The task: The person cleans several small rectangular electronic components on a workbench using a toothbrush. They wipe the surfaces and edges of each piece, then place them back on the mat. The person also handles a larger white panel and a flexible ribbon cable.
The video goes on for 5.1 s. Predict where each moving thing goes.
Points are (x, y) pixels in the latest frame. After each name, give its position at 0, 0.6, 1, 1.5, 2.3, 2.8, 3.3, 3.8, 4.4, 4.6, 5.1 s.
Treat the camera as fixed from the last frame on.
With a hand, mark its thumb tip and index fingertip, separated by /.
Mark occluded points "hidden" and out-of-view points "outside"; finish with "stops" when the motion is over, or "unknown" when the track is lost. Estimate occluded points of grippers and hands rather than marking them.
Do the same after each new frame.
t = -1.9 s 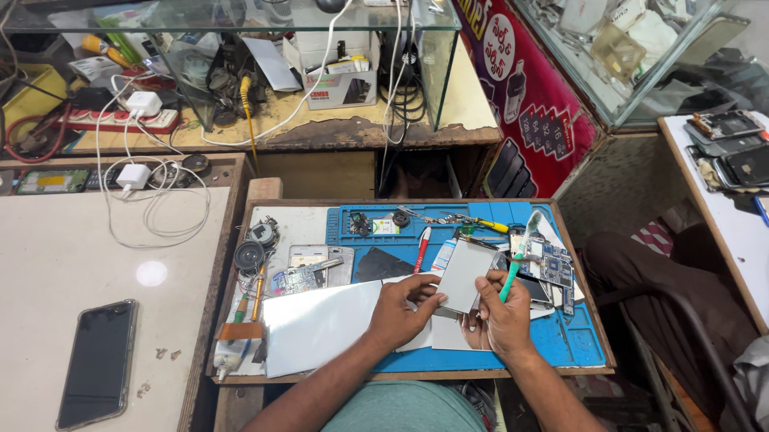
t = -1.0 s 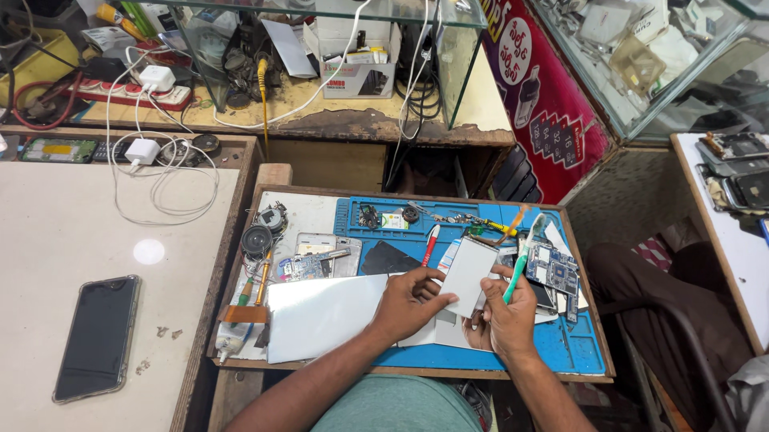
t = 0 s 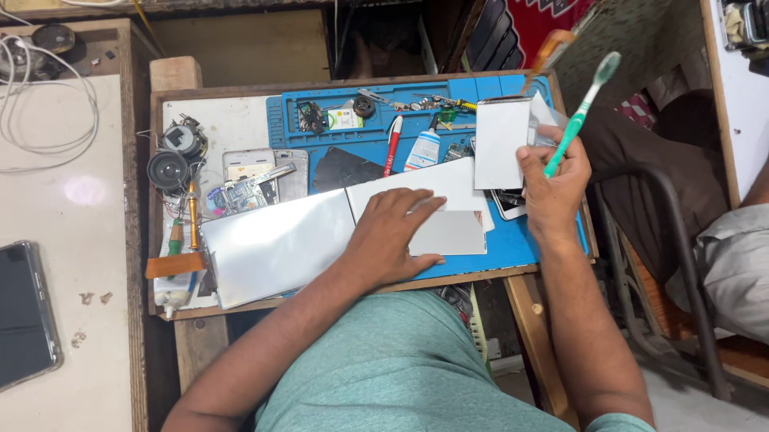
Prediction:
green and white toothbrush: (579, 119) (573, 121) (532, 132) (459, 194) (484, 192) (497, 203) (490, 192) (496, 188) (506, 184) stops
small reflective rectangular sheet: (447, 233) (424, 201) (421, 188) (418, 196) (415, 192) (413, 193) (421, 195) (431, 199) stops
large display panel with hinged white sheet and orange ribbon: (284, 246) (268, 241) (268, 240) (268, 244) (264, 250) (266, 252) (272, 254) (281, 247) (278, 240) stops
left hand: (439, 259)/(441, 199) (413, 234)/(417, 175) (414, 225)/(400, 154) (418, 228)/(391, 164) (402, 224)/(385, 175) (402, 226)/(384, 177) (408, 227)/(393, 176) (404, 236)/(390, 175) (400, 232)/(394, 172) stops
right hand: (521, 145)/(540, 127) (543, 144)/(560, 140) (521, 156)/(530, 152) (470, 211)/(465, 184) (498, 220)/(492, 201) (506, 231)/(504, 209) (498, 223)/(503, 190) (503, 221)/(507, 190) (511, 212)/(518, 183) stops

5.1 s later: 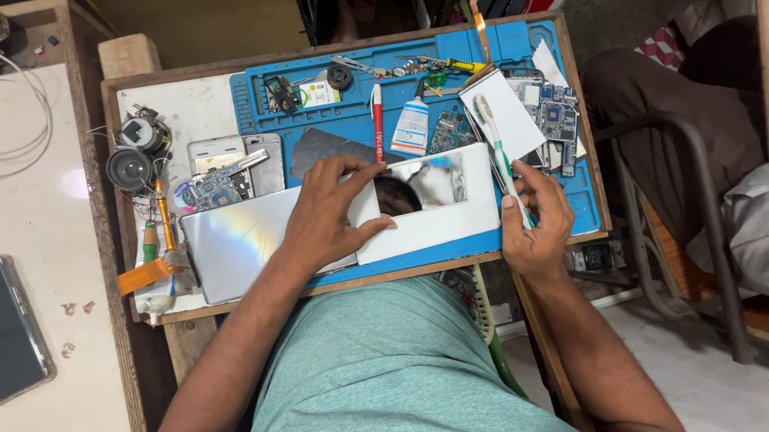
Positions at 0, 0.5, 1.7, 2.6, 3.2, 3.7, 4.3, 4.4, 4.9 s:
green and white toothbrush: (503, 162) (500, 171) (373, 228) (370, 234) (367, 233) (366, 266) (441, 205) (440, 212) (437, 226)
small reflective rectangular sheet: (421, 185) (400, 193) stops
left hand: (391, 230)/(381, 168) (357, 251)/(346, 164) (318, 276)/(313, 169) (316, 277)/(313, 169) (314, 278)/(312, 169) (315, 279)/(311, 169) (222, 270)/(197, 154) (224, 299)/(207, 187) (221, 316)/(202, 201)
right hand: (508, 196)/(518, 164) (507, 202)/(513, 171) (404, 258)/(386, 239) (400, 262)/(380, 244) (395, 261)/(375, 242) (394, 283)/(374, 266) (454, 234)/(449, 198) (447, 240)/(439, 208) (433, 256)/(439, 219)

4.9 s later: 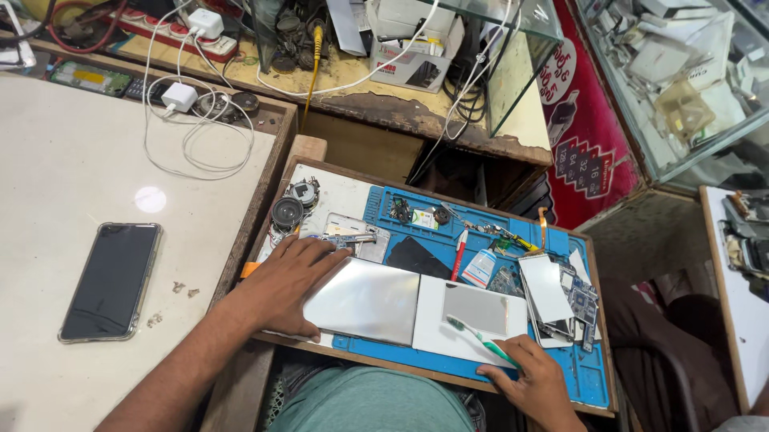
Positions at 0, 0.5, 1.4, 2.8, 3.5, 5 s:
green and white toothbrush: (490, 346) (491, 346) (497, 346) (499, 332) (497, 327) (498, 325)
left hand: (312, 339)/(351, 247) (314, 338)/(352, 248) (305, 340)/(336, 249) (311, 338)/(328, 244) stops
right hand: (481, 370)/(493, 341) (484, 362)/(492, 338) (488, 364)/(503, 342) (491, 345)/(506, 330) stops

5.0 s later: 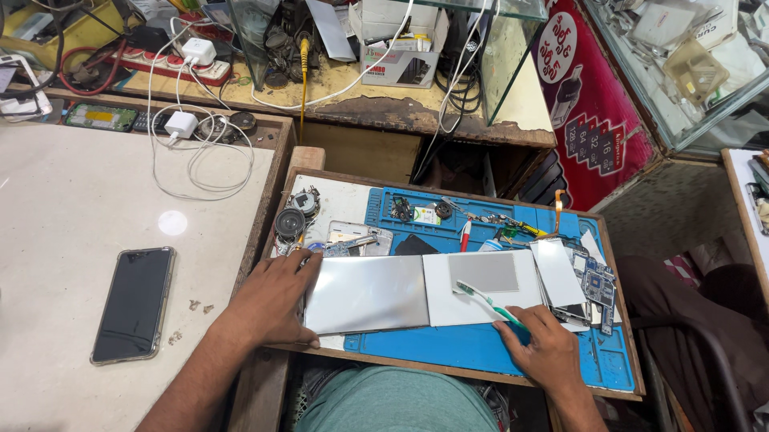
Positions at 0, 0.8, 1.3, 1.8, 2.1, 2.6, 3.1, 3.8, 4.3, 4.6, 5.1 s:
left hand: (310, 349)/(316, 250) (308, 346)/(314, 256) (306, 354)/(310, 252) (310, 349)/(310, 256) (310, 347)/(312, 255) (311, 350)/(312, 252) (311, 349)/(315, 253) (310, 346)/(318, 254) (311, 352)/(317, 254) (324, 333)/(318, 257) (313, 287)/(315, 266)

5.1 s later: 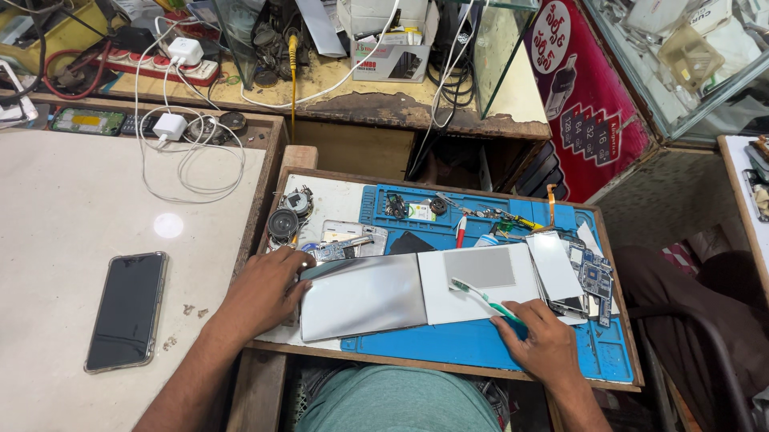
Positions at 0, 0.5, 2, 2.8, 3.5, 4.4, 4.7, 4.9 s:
green and white toothbrush: (495, 307) (495, 307) (496, 306) (494, 311) (472, 350) (468, 343) stops
large display panel with hinged white sheet and orange ribbon: (362, 295) (362, 296) (360, 297) (360, 299) (352, 274) (461, 297) (472, 299) (477, 301)
left hand: (308, 286)/(309, 264) (302, 298)/(312, 258) (290, 295)/(284, 284) (294, 296)/(272, 298) (294, 232)/(307, 240) (484, 267)/(479, 272) (490, 277)/(487, 280) (502, 279)/(495, 274)
right hand: (494, 321)/(504, 305) (494, 320)/(504, 304) (494, 321)/(504, 305) (492, 330)/(502, 310) (489, 356)/(487, 344) (520, 314)/(525, 300) (525, 297)/(538, 271) (501, 308)/(536, 281)

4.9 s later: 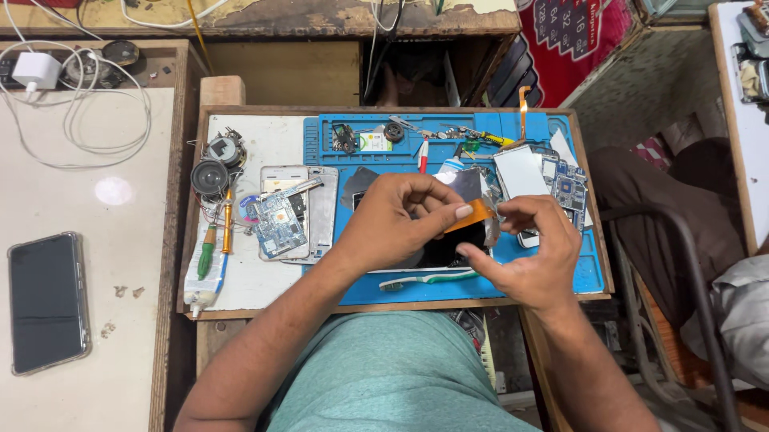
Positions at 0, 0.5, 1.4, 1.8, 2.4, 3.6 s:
large display panel with hinged white sheet and orange ribbon: (439, 240) (425, 234) (294, 218) (286, 219) (277, 222) (294, 218)
left hand: (463, 213)/(457, 207) (502, 205)/(505, 185) (239, 231)/(242, 162) (226, 221)/(226, 179) (223, 204)/(217, 186) (281, 184)/(286, 185)
right hand: (466, 243)/(502, 209) (511, 227)/(519, 214) (420, 271)/(420, 253) (405, 280)/(406, 261) (386, 280)/(390, 266) (289, 175)/(294, 170)

